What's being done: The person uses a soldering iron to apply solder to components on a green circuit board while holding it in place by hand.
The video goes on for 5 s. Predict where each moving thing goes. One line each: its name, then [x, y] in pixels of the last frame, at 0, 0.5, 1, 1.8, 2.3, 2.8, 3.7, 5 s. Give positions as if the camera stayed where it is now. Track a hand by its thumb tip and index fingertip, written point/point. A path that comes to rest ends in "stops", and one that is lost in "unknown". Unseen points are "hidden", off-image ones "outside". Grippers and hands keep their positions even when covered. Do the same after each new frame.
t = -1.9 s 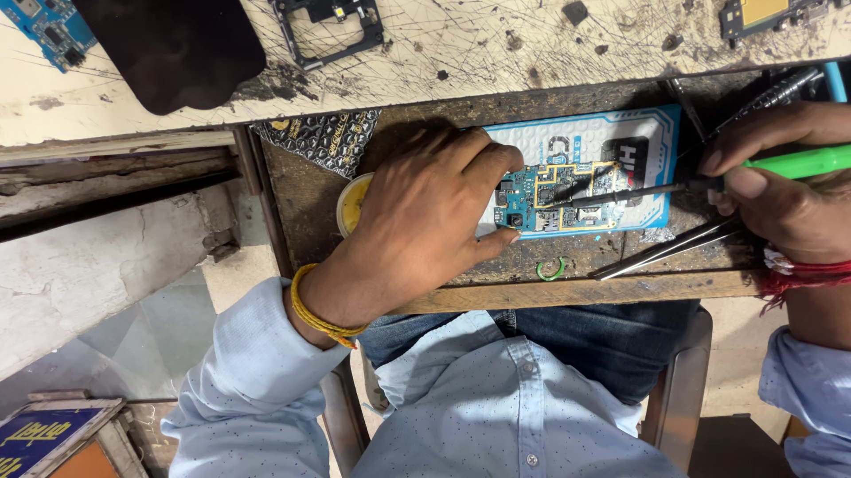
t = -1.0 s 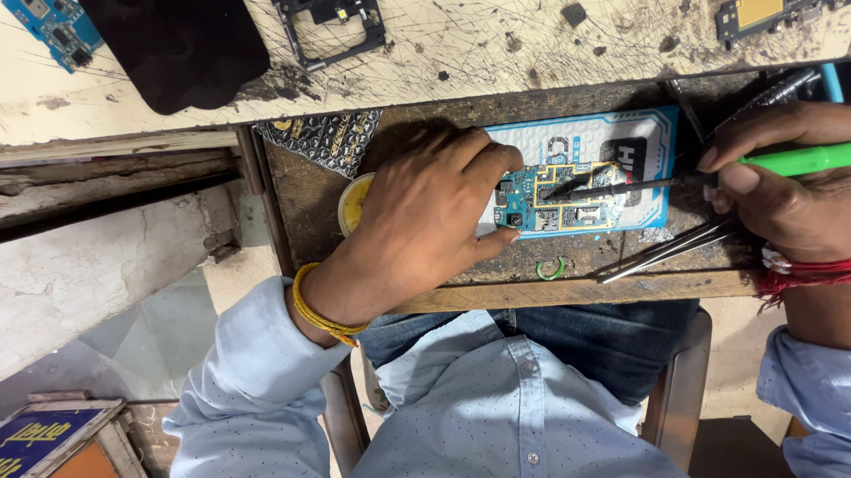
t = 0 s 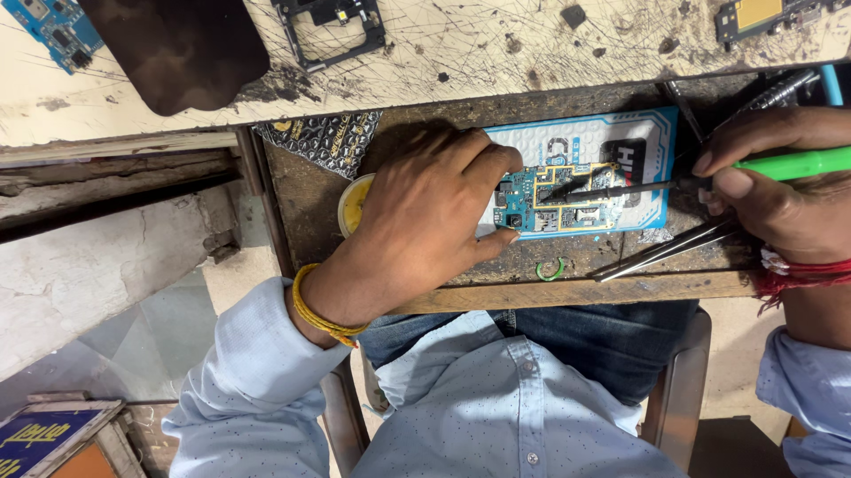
right hand: [750, 177]/[722, 163] [732, 168]/[722, 164] [717, 167]/[714, 166] [733, 175]/[714, 168] [717, 165]/[715, 166] [727, 173]/[716, 170] [733, 172]/[717, 165] [715, 163]/[710, 165]

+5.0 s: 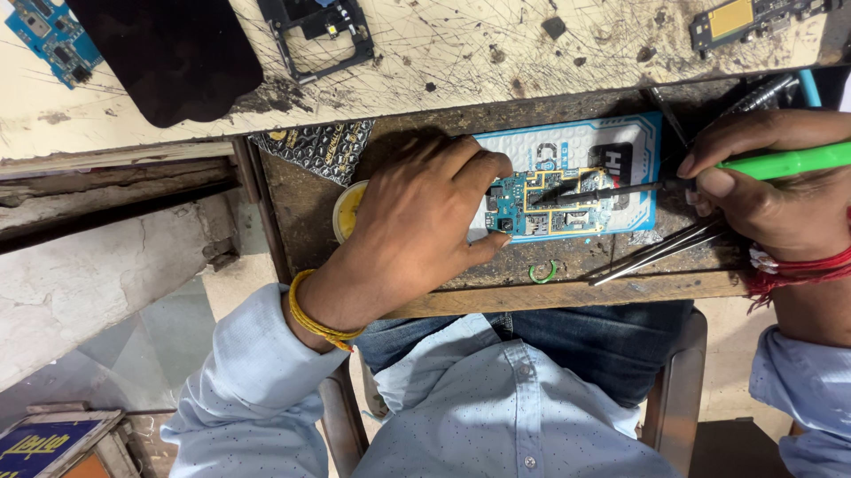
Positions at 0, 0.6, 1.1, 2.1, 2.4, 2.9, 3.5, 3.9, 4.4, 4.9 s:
green-handled soldering iron: [735, 169] [742, 167] [739, 169] [737, 162] [740, 164] [747, 161] stops
right hand: [702, 167]/[699, 169] [709, 166]/[705, 169] [708, 168]/[700, 167] [697, 154]/[695, 154] [704, 160]/[699, 170] [720, 161]/[718, 164] stops

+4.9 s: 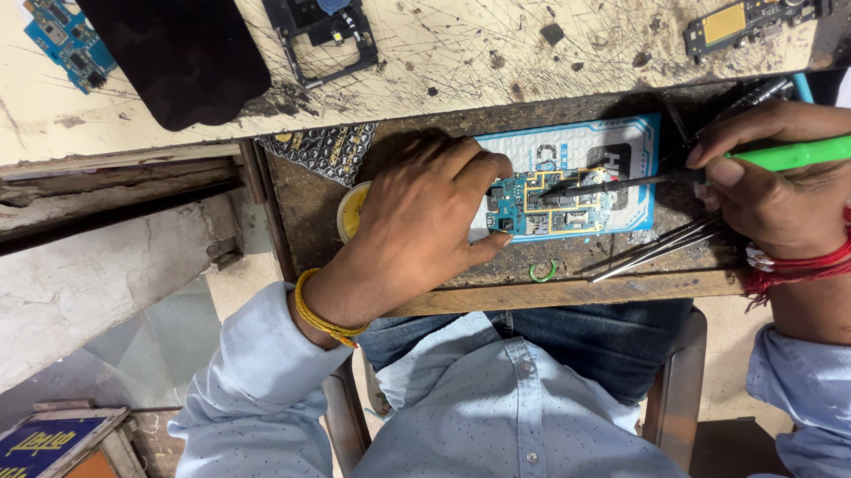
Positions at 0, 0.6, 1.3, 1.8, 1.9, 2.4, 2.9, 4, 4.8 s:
right hand: [712, 159]/[711, 164] [714, 157]/[713, 163] [712, 155]/[711, 158] [712, 157]/[709, 159] [713, 159]/[709, 158] [717, 152]/[717, 158] [724, 155]/[723, 162] [728, 147]/[729, 151] [730, 146]/[728, 157]

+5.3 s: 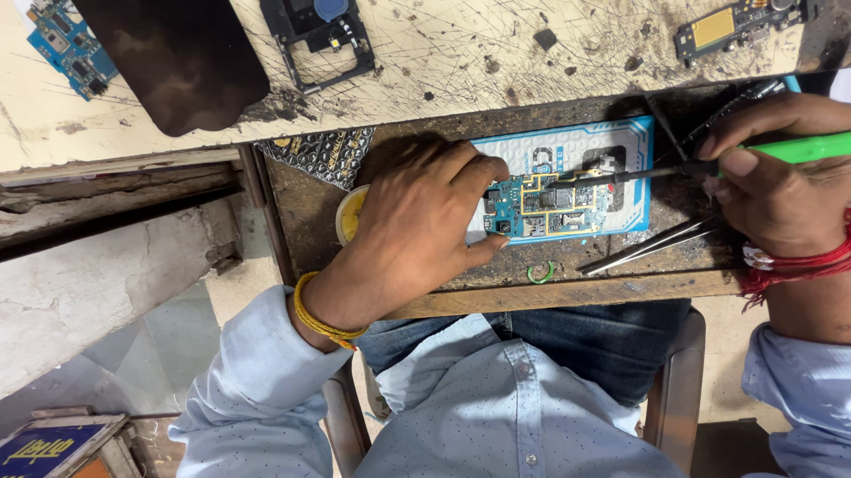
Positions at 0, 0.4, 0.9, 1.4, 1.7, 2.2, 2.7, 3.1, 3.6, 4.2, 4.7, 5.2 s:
green-handled soldering iron: [753, 154] [750, 152] [744, 151] [781, 132] [776, 150] [758, 159] [753, 161] [748, 163] [747, 167] [745, 162] [749, 163] [745, 174]
left hand: [499, 243]/[495, 173] [497, 242]/[495, 175] [497, 241]/[495, 173] [490, 237]/[488, 172] [482, 234]/[485, 169] [486, 240]/[489, 177] stops
right hand: [722, 145]/[720, 157] [729, 147]/[725, 153] [722, 148]/[725, 154] [782, 119]/[781, 141] [776, 151]/[778, 139] [743, 155]/[750, 159] [743, 161]/[747, 163] [735, 167]/[730, 174] [731, 169]/[727, 173] [738, 163]/[734, 170] [736, 160]/[730, 172] [734, 176]/[717, 171]

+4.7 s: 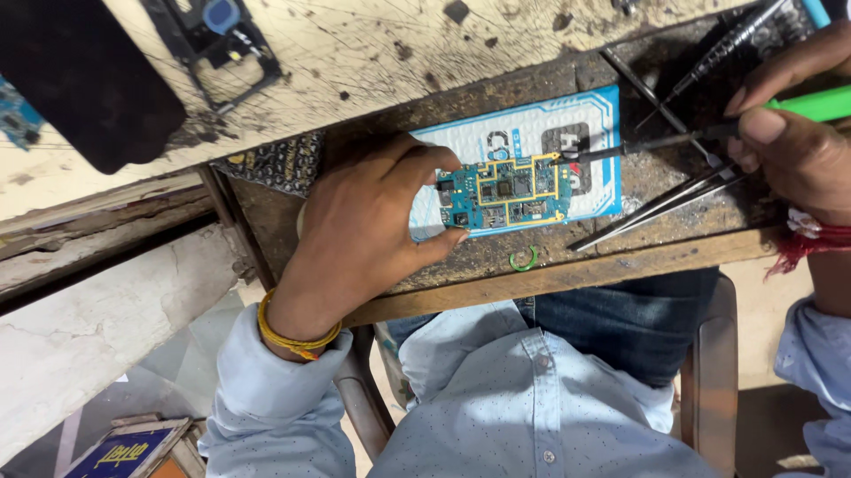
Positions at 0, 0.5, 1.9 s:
right hand: [754, 113]/[753, 126] [756, 132]/[741, 126] [761, 118]/[759, 119]

